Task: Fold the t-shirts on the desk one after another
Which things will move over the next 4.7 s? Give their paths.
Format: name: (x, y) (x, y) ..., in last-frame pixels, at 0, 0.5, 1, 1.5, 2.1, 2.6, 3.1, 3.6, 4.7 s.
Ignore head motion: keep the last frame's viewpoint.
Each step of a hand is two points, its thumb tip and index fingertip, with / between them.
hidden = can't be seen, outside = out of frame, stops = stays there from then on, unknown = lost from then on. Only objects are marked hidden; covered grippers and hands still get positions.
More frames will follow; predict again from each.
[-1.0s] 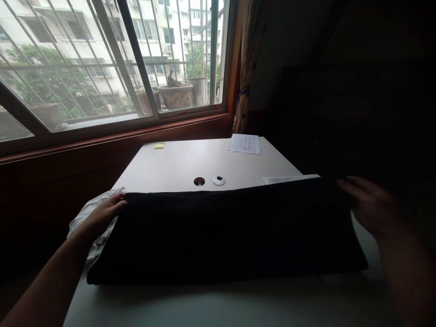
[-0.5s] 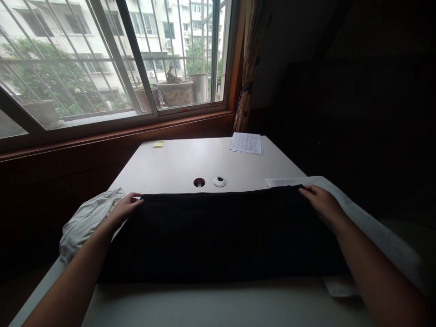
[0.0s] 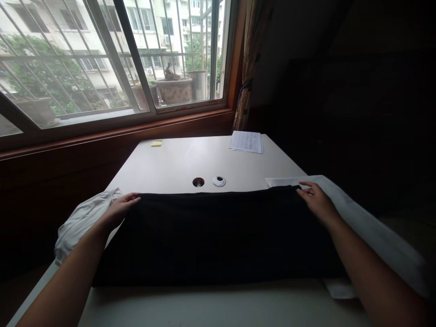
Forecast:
left hand: (144, 199)/(145, 196) (145, 197)/(143, 198) (154, 200)/(155, 198) (149, 202)/(149, 199) (153, 198)/(157, 194) (156, 198)/(158, 194) (155, 198)/(158, 191) (155, 195)/(155, 188) (170, 195)/(168, 192)

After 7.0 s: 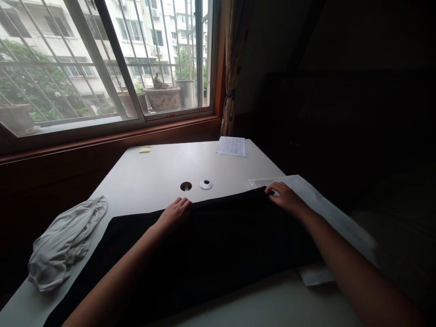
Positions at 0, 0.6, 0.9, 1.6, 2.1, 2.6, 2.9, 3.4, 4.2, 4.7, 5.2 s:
black t-shirt: (199, 253) (199, 252) (199, 252) (198, 252) (197, 253) (197, 254) (197, 254) (198, 252) (158, 265) (150, 269) (170, 269)
left hand: (190, 210)/(193, 208) (195, 207)/(193, 203) (193, 204)/(190, 204) (192, 204)/(190, 201) (232, 229)/(233, 210) (227, 227)/(227, 206) (208, 229)/(211, 208) (148, 218)/(151, 206) (117, 231)/(119, 216) (115, 231)/(117, 216) (127, 240)/(127, 218)
right hand: (270, 195)/(267, 194) (259, 189)/(261, 187) (262, 188)/(263, 187) (263, 188)/(264, 186) (240, 215)/(234, 202) (266, 211)/(265, 197) (271, 212)/(270, 198) (297, 234)/(306, 229) (176, 225)/(182, 215) (185, 261)/(182, 243) (232, 230)/(223, 214)

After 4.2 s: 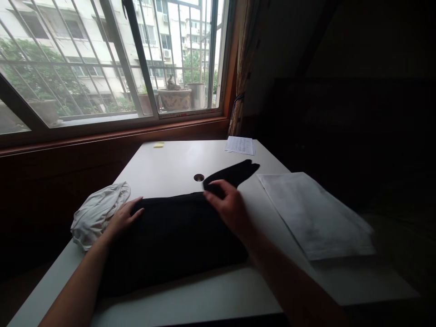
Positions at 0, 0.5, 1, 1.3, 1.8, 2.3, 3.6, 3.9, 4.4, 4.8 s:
black t-shirt: (183, 234) (173, 240) (190, 241) (208, 236) (209, 234) (209, 235) (204, 238) stops
left hand: (143, 210)/(142, 198) (141, 210)/(141, 198) (152, 216)/(151, 199) (174, 219)/(184, 205) (174, 213)/(184, 202) (173, 204)/(180, 203) (168, 211)/(176, 203) (214, 207)/(220, 196) (211, 190)/(213, 181) (205, 187)/(208, 178)
right hand: (206, 195)/(208, 189) (205, 232)/(203, 218) (244, 212)/(236, 199) (245, 228)/(239, 219) (235, 288)/(224, 265) (234, 275)/(225, 269) (206, 267)/(200, 260) (222, 230)/(218, 213) (224, 242)/(221, 219) (235, 264)/(229, 236)

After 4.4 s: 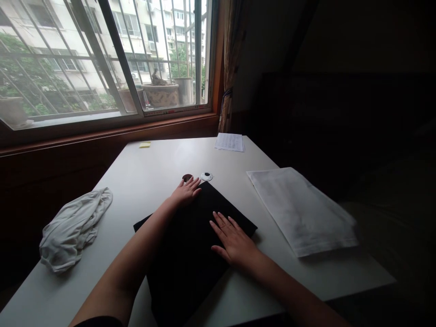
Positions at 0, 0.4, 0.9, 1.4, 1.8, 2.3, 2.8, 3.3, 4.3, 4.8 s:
black t-shirt: (191, 243) (192, 242) (193, 244) (193, 241) (195, 244) (195, 246) (198, 250) (195, 246) stops
left hand: (200, 191)/(202, 181) (193, 188)/(197, 178) (221, 213)/(224, 199) (207, 193)/(209, 182) (183, 198)/(189, 186) (221, 231)/(226, 213) outside/(239, 295) (154, 273)/(161, 251) (153, 271)/(158, 252) (147, 266)/(152, 253)
right hand: (213, 246)/(210, 222) (224, 269)/(217, 240) (246, 230)/(242, 227) (249, 230)/(247, 231) (258, 228)/(250, 228) (267, 228)/(260, 231) (265, 229)/(258, 231) (251, 229)/(248, 226) (252, 228)/(251, 219) (252, 229)/(251, 220)

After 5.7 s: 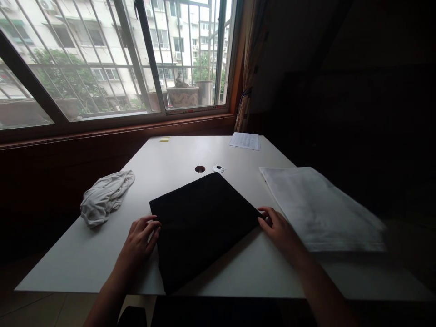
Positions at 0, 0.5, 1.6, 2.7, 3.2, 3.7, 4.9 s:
black t-shirt: (201, 224) (201, 225) (201, 225) (201, 226) (201, 226) (199, 227) (249, 234)
left hand: (159, 230)/(161, 227) (159, 230)/(161, 228) (161, 231)/(161, 228) (161, 232)/(161, 227) (160, 229)/(162, 221) (174, 198)/(173, 191) (230, 210)/(218, 178)
right hand: (261, 219)/(258, 211) (261, 218)/(258, 212) (260, 217)/(257, 212) (261, 218)/(257, 212) (260, 217)/(258, 212) (261, 216)/(259, 209) (289, 218)/(288, 198)

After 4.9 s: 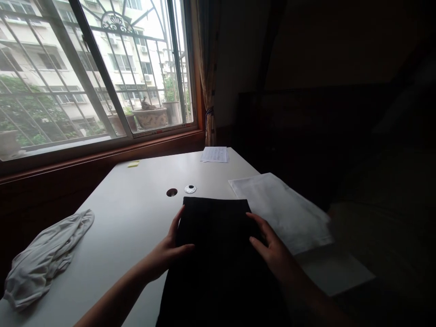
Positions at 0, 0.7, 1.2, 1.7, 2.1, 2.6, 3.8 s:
black t-shirt: (218, 263) (277, 200) (278, 199) (282, 205) (284, 210) (285, 213) (283, 216)
left hand: (194, 244)/(182, 206) (256, 205)/(235, 188) (265, 199)/(252, 181) (266, 219)/(250, 201) (271, 231)/(256, 210) (270, 239)/(258, 223) (101, 218)/(94, 214)
right hand: (251, 235)/(249, 214) (298, 194)/(299, 187) (303, 203)/(298, 193) (314, 204)/(310, 194) (319, 211)/(317, 205) (316, 214)/(315, 203) (245, 197)/(242, 190)

